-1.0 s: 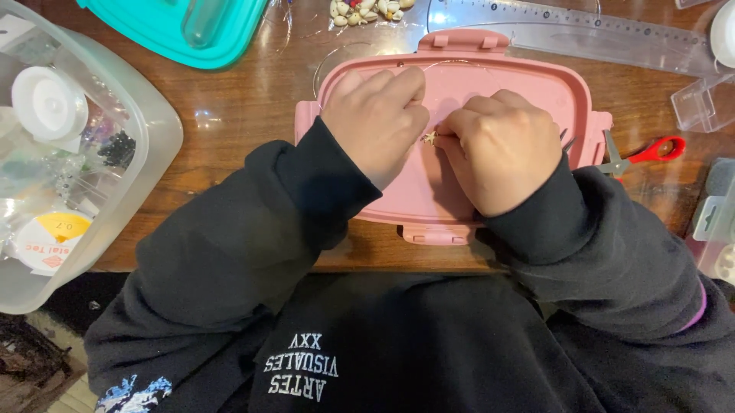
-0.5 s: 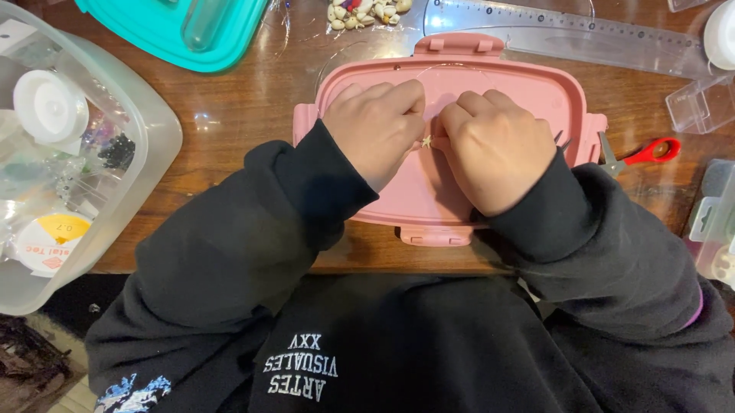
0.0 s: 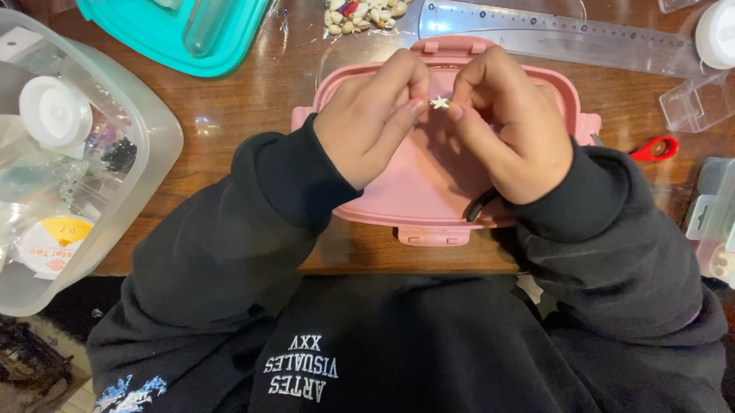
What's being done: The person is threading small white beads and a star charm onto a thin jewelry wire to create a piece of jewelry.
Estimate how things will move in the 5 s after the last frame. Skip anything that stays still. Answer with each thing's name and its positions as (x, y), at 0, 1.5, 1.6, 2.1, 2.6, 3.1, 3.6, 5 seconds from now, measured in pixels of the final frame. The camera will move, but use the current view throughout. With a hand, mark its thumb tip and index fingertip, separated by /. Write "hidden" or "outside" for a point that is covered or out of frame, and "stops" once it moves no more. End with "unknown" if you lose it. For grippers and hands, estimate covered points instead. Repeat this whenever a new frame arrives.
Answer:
white star charm: (439, 102) (431, 104) (431, 105) (435, 109) (406, 123) (403, 125) (409, 129) hidden
thin clear jewelry wire: (427, 102) (442, 104) (455, 106) (464, 109) (455, 112) (502, 101) (447, 90) (424, 74)
left hand: (418, 101)/(413, 107) (417, 102)/(399, 108) (417, 102)/(399, 108) (414, 103)/(395, 109) (380, 121)/(376, 124) (376, 126)/(374, 124) (384, 126)/(381, 131) outside/(43, 93)
right hand: (453, 103)/(462, 108) (443, 100)/(456, 105) (431, 111)/(451, 98) (436, 110)/(451, 108) (549, 90)/(557, 94) (669, 50)/(677, 71) (653, 43)/(643, 51) (415, 137)/(413, 131)

